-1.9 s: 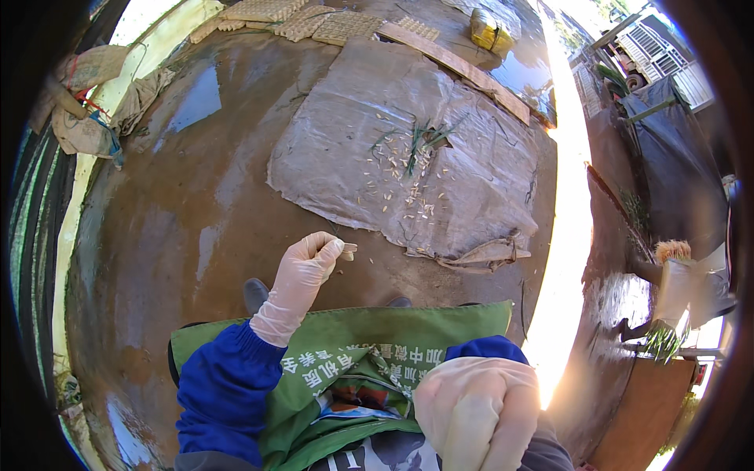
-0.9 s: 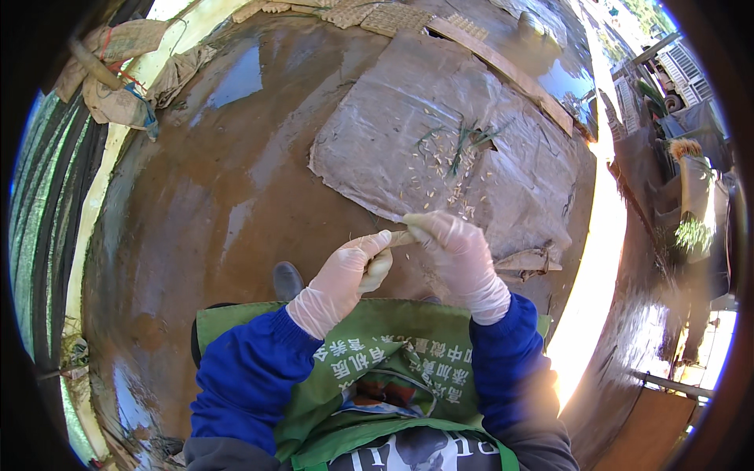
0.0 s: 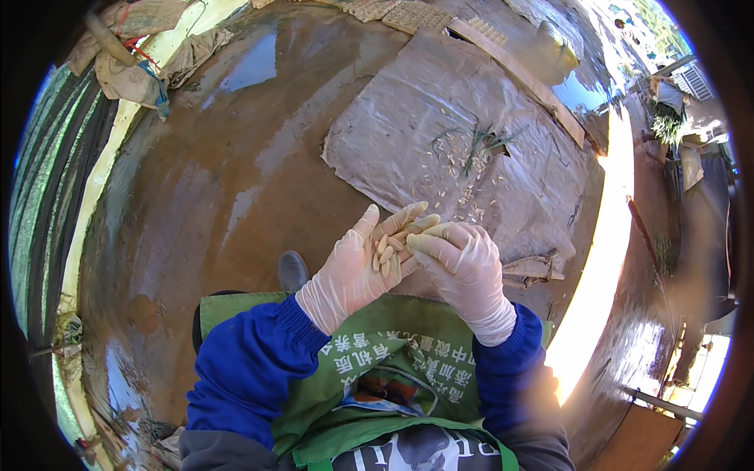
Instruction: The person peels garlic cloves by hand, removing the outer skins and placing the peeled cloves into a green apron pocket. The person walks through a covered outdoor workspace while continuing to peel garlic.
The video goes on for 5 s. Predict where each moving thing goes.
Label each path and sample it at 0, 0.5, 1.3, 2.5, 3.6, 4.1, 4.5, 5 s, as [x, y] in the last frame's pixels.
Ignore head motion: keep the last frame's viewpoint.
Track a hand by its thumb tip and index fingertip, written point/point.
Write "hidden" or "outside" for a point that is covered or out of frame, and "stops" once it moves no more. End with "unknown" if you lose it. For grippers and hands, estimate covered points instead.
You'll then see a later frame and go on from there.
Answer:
left hand: [372, 206]/[423, 207] [378, 210]/[428, 214] [386, 227]/[413, 230] stops
right hand: [420, 254]/[417, 240] [410, 280]/[392, 265] [479, 439]/[470, 441] outside outside outside outside [527, 462]/[512, 462]

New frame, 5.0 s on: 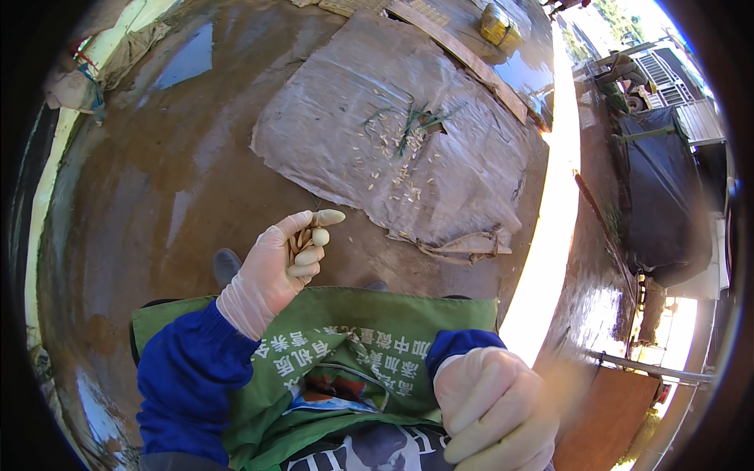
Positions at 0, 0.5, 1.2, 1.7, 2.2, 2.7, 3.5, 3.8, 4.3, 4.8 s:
handful of pale seeds: [299, 241] [302, 241] [319, 239] [308, 263] [316, 255] [314, 255] [317, 252] [314, 253] [313, 253] [330, 251]
left hand: [308, 214]/[337, 218] [306, 214]/[336, 214] [290, 199]/[350, 197] [307, 214]/[357, 216] [321, 228]/[349, 231] [320, 228]/[346, 231] [318, 227]/[345, 232] [318, 228]/[344, 231] [316, 230]/[343, 233] [336, 222]/[363, 225]
right hand: [485, 467]/[469, 465] [457, 172]/[460, 160] [356, 243]/[346, 225] [333, 268]/[313, 249] [331, 305]/[321, 299] [474, 470]/outside outside outside outside outside

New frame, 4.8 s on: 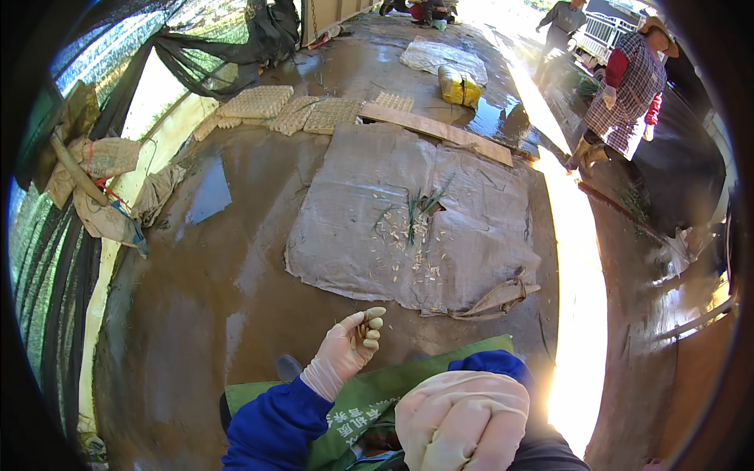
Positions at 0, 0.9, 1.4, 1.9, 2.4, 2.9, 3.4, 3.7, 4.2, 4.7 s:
left hand: [359, 313]/[379, 310] [354, 313]/[373, 312] [354, 314]/[374, 313] [355, 314]/[375, 313] [355, 313]/[375, 312] [355, 314]/[375, 312] [348, 313]/[368, 310] [338, 304]/[363, 294] [329, 299]/[370, 290] [330, 302]/[368, 293]
right hand: outside [493, 453]/[476, 463] [470, 464]/[455, 469] [460, 462]/[445, 465] outside/[448, 467] [462, 453]/[457, 449] [436, 226]/[433, 213] [415, 241]/[413, 232] [371, 308]/[369, 299] [365, 325]/[363, 321]

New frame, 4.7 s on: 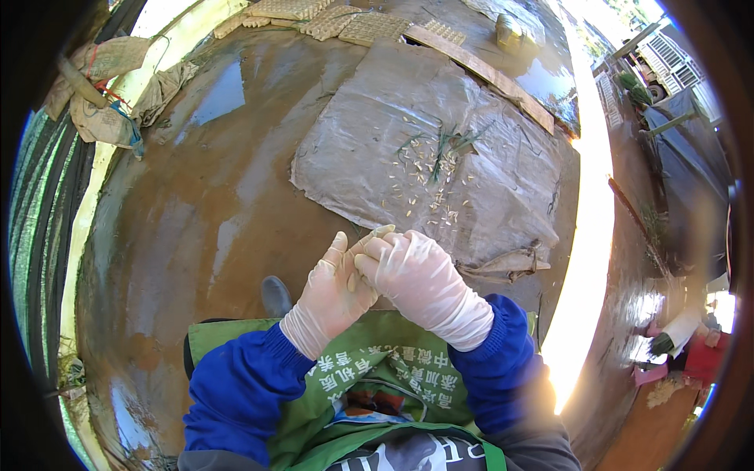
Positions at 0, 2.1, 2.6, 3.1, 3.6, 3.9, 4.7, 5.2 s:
left hand: [340, 233]/[389, 231] [358, 252]/[382, 255] [358, 253]/[382, 256] unknown
right hand: [379, 271]/[378, 265] [477, 417]/[455, 412] outside/[456, 470] outside outside outside outside outside

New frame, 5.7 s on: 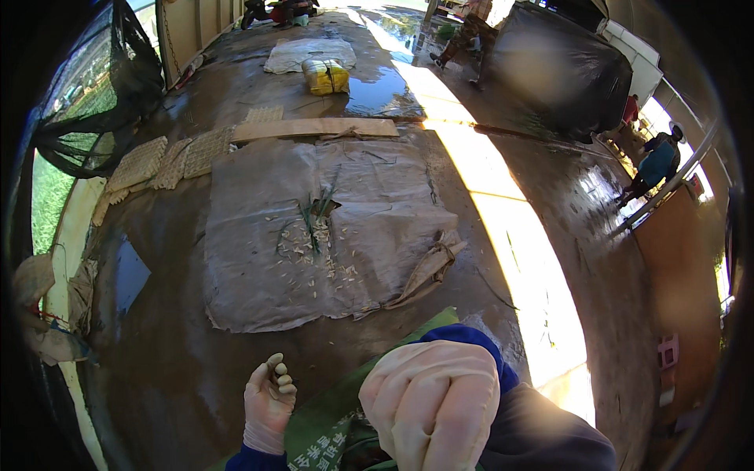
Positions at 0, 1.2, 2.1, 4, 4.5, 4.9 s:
right hand: outside outside outside [506, 451]/[512, 435] [286, 337]/[291, 319] [256, 339]/[256, 320]

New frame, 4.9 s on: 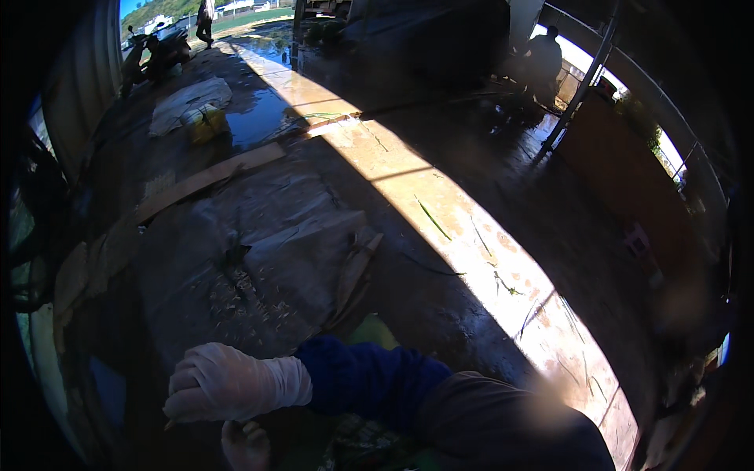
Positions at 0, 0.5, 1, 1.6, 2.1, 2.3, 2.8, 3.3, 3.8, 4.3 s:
handful of pale seeds: hidden [252, 422] [235, 422] [238, 425] [260, 422] stops
left hand: [227, 418]/[234, 409] [237, 415]/[247, 402] [212, 423]/[215, 399] [212, 425]/[219, 399] [241, 412]/[249, 399] [250, 413]/[259, 400] stops
right hand: [185, 421]/[177, 407] [203, 313]/[192, 303] [200, 365]/[192, 363] [251, 432]/[240, 434] outside outside outside outside outside outside

